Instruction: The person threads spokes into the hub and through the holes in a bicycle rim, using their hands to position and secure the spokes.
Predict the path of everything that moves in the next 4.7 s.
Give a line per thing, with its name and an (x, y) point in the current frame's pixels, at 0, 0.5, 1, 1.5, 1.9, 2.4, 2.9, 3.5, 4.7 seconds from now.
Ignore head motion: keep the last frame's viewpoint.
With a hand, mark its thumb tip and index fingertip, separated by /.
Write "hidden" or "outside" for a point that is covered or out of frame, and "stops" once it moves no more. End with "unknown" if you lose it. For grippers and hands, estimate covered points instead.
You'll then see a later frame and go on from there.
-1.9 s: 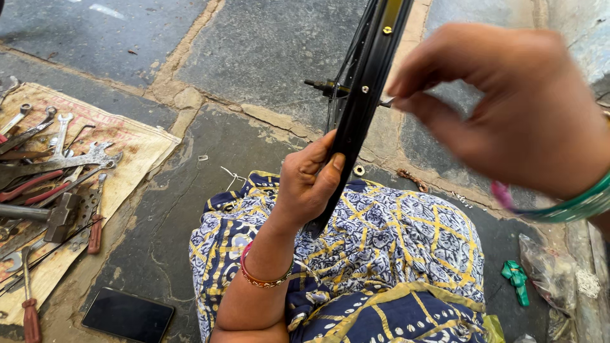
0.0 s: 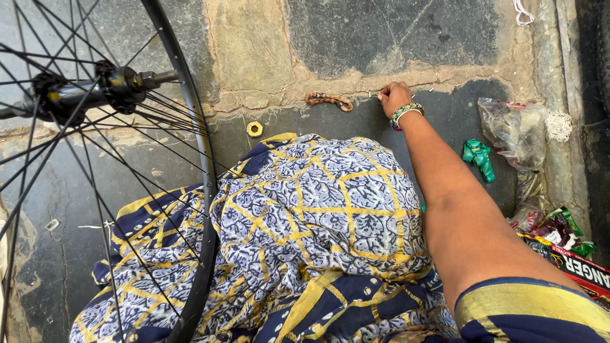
black spoked bicycle wheel: (95, 105) outside outside outside outside outside outside outside outside
small silver spoke nipple: (379, 93) (393, 78) outside hidden hidden hidden hidden hidden hidden
left hand: outside/(27, 307) outside/(47, 328) outside outside outside outside outside outside outside
right hand: (379, 93)/(385, 91) (399, 83)/(394, 70) outside outside outside outside outside outside outside/(59, 332)

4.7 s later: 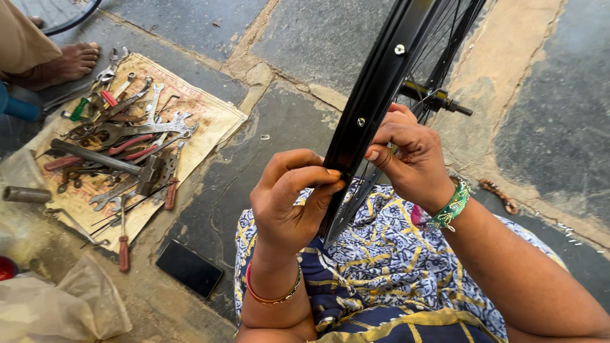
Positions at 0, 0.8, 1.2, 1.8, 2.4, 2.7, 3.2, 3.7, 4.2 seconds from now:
black spoked bicycle wheel: (400, 95) (411, 94) (420, 90) (369, 99) (365, 105) (367, 97) (423, 91) (420, 91) (421, 96)
small round metal spoke key: hidden (448, 169) (448, 169) (448, 169) (429, 164) (455, 139) (356, 151) (355, 156) (354, 160)
left hand: (341, 181)/(330, 172) (366, 187)/(334, 159) (337, 161)/(322, 137) (305, 153)/(271, 134) (300, 162)/(255, 140) (305, 162)/(274, 147) (346, 166)/(334, 147) (346, 169)/(336, 150) (350, 174)/(340, 152)
right hand: (361, 153)/(370, 153) (363, 142)/(365, 145) (364, 127)/(364, 131) (477, 145)/(475, 144) (409, 179)/(426, 169) (424, 166)/(433, 150) (386, 159)/(381, 118) (377, 140)/(361, 131) (390, 167)/(373, 138)

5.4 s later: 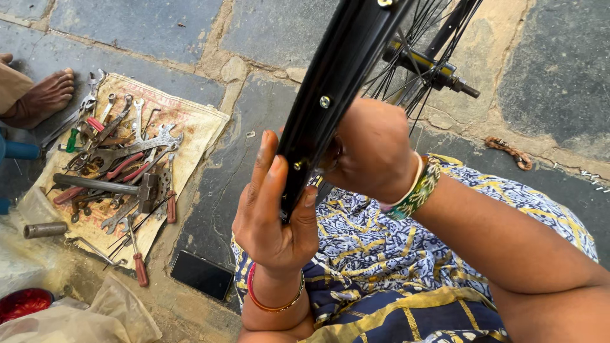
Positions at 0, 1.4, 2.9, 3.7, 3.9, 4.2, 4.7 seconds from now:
black spoked bicycle wheel: (376, 71) (385, 70) (391, 70) (403, 69) (398, 71) stops
small round metal spoke key: (322, 168) (335, 167) (342, 159) (340, 171) (339, 174) (345, 163) (340, 172)
left hand: (305, 183)/(280, 160) (318, 185)/(299, 157) (317, 185)/(300, 158) (323, 195)/(300, 169) (318, 191)/(302, 166) stops
right hand: (292, 144)/(307, 117) (326, 177)/(338, 145) (317, 177)/(326, 140) (315, 169)/(320, 140) (331, 188)/(340, 154) (307, 154)/(324, 119) (325, 193)/(338, 151)

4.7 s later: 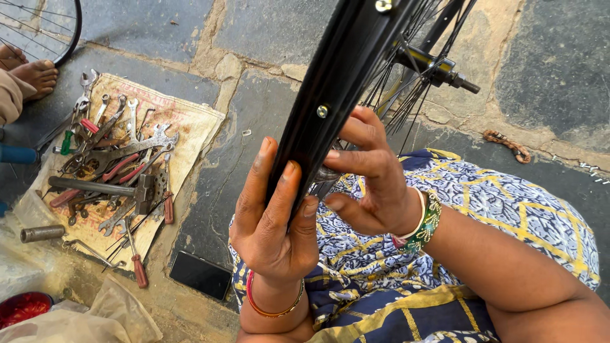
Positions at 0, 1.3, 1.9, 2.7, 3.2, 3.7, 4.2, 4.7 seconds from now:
black spoked bicycle wheel: (381, 71) (338, 71) (329, 58) (352, 52) (376, 68) (365, 68) (358, 67) (348, 74)
small round metal spoke key: (327, 173) hidden (395, 108) (448, 138) stops
left hand: (307, 192)/(291, 164) (254, 130)/(184, 108) (216, 122)/(159, 84) (265, 118)/(217, 85) (267, 84)/(256, 33) (265, 114)/(293, 73) (304, 106)/(296, 99) (293, 110)/(282, 107)
right hand: (316, 194)/(327, 152) (418, 120)/(425, 113) (391, 115)/(397, 105) (350, 203)/(340, 181) (373, 256)/(352, 228) (359, 201)/(341, 151) (342, 167)/(320, 95) (344, 124)/(346, 99)

